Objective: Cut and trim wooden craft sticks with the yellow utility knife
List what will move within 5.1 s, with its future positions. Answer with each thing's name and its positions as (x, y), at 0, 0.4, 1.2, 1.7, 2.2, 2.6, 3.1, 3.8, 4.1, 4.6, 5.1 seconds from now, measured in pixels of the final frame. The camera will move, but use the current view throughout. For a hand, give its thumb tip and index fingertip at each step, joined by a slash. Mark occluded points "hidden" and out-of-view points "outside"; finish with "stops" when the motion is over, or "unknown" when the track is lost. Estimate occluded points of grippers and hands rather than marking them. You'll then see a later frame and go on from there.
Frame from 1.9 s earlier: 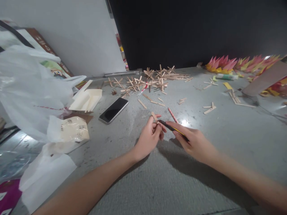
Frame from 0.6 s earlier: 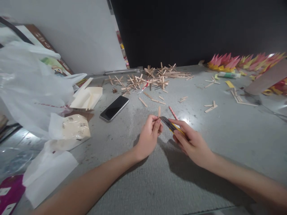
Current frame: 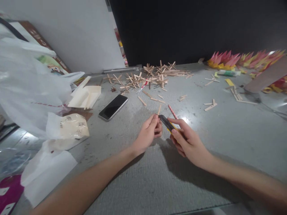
yellow and black utility knife: (171, 127) (171, 127) (174, 128) (177, 128) (174, 126) (173, 126) (174, 129) (175, 131) (175, 131) (177, 132) (182, 117)
wooden craft stick piece: (159, 112) (159, 114) (161, 111) (163, 112) (160, 111) (161, 111) (159, 111) (159, 110) (160, 109) (160, 110) (166, 118)
left hand: (158, 115)/(157, 125) (161, 114)/(157, 123) (160, 113)/(157, 125) (161, 114)/(158, 127) (159, 114)/(157, 125) (161, 115)/(158, 125) (160, 114)/(158, 125) (159, 113)/(158, 124) (160, 112)/(159, 124) (159, 113)/(158, 123) (164, 119)/(161, 131)
right hand: (173, 131)/(167, 123) (174, 130)/(168, 123) (175, 126)/(169, 121) (177, 124)/(170, 119) (176, 128)/(170, 121) (175, 129)/(169, 123) (174, 127)/(169, 121) (174, 128)/(168, 122) (174, 128)/(168, 122) (179, 124)/(173, 119) (171, 126)/(174, 122)

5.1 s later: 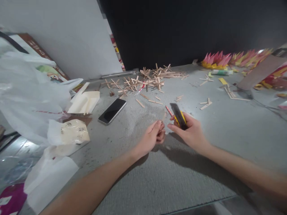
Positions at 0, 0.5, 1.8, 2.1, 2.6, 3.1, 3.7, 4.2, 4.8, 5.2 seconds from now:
yellow and black utility knife: (179, 117) (174, 123) (175, 117) (179, 119) (172, 122) (172, 123) (176, 122) (165, 120) (162, 118) (170, 115)
wooden craft stick piece: (164, 119) (166, 125) (166, 122) (167, 121) (166, 126) (165, 125) (163, 118) (159, 115) (153, 113) (152, 111)
left hand: (162, 120)/(160, 131) (166, 123)/(164, 133) (168, 129)/(168, 136) (167, 131)/(167, 136) (168, 128)/(168, 136) (166, 130)/(165, 137) (163, 126)/(164, 134) unknown
right hand: (169, 126)/(172, 122) (167, 126)/(168, 125) (170, 120)/(173, 124) (171, 122)/(172, 122) (169, 124)/(167, 122) (167, 124)/(167, 124) (169, 124)/(167, 126) (161, 122)/(158, 120) (159, 119)/(159, 119) (170, 117)/(165, 110)

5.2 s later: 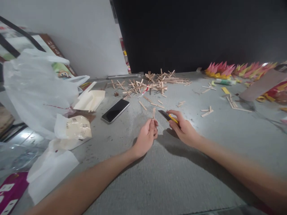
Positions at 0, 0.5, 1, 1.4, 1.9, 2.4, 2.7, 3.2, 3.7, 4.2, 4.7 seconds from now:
yellow and black utility knife: (171, 119) (170, 123) (170, 129) (170, 129) (169, 135) (169, 139) (170, 139) (177, 125) (171, 128) (167, 127) (174, 125)
wooden craft stick piece: (154, 114) (154, 115) (156, 117) (157, 116) (157, 117) (155, 116) (155, 114) (160, 119) (165, 123) (164, 127) (158, 119)
left hand: (155, 120)/(157, 128) (155, 120)/(156, 130) (157, 123)/(158, 131) (156, 124)/(157, 131) (156, 125)/(157, 131) (156, 126)/(156, 131) (156, 123)/(156, 131) (160, 124)/(161, 133) (163, 129)/(164, 137) (162, 130)/(161, 139) (158, 122)/(161, 130)
right hand: (171, 122)/(167, 114) (170, 125)/(163, 118) (170, 131)/(162, 123) (169, 131)/(162, 124) (166, 132)/(161, 124) (165, 130)/(161, 123) (166, 130)/(161, 123) (168, 126)/(168, 125) (168, 128)/(164, 126) (167, 129)/(166, 128) (168, 126)/(167, 125)

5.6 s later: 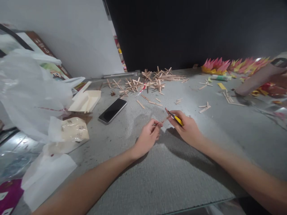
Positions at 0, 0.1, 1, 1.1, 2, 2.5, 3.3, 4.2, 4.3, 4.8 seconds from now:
yellow and black utility knife: (177, 119) (176, 117) (169, 124) (164, 125) (166, 130) (166, 127) (164, 127) (161, 122) (162, 119) (166, 119)
wooden craft stick piece: (163, 121) (164, 121) (156, 121) (154, 121) (155, 121) (155, 121) (157, 120) (155, 118) (155, 116) (159, 113)
left hand: (162, 124)/(160, 129) (162, 125)/(161, 129) (155, 121)/(155, 123) (154, 121)/(155, 123) (155, 121)/(155, 123) (155, 122)/(155, 124) (154, 122)/(155, 123) (154, 119)/(155, 122) (155, 117)/(155, 120) (156, 115)/(157, 117)
right hand: (170, 119)/(170, 116) (170, 119)/(171, 121) (171, 129)/(166, 123) (170, 131)/(163, 123) (169, 134)/(161, 121) (170, 131)/(164, 122) (167, 131)/(162, 121) (168, 127)/(160, 118) (169, 125)/(162, 116) (169, 125)/(163, 117)

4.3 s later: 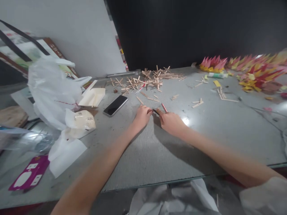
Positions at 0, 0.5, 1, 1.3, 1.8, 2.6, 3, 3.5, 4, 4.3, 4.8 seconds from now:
yellow and black utility knife: (157, 113) (161, 113) (159, 114) (158, 113) (158, 113) (161, 113) (161, 112) (162, 116) stops

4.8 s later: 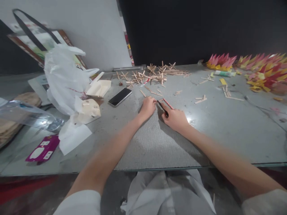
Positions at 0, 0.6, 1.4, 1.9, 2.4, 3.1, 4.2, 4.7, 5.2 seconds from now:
right hand: (165, 114)/(162, 103) (163, 112)/(160, 102) (162, 114)/(161, 103) (164, 111)/(162, 100) (163, 111)/(160, 102) (161, 110)/(158, 103) stops

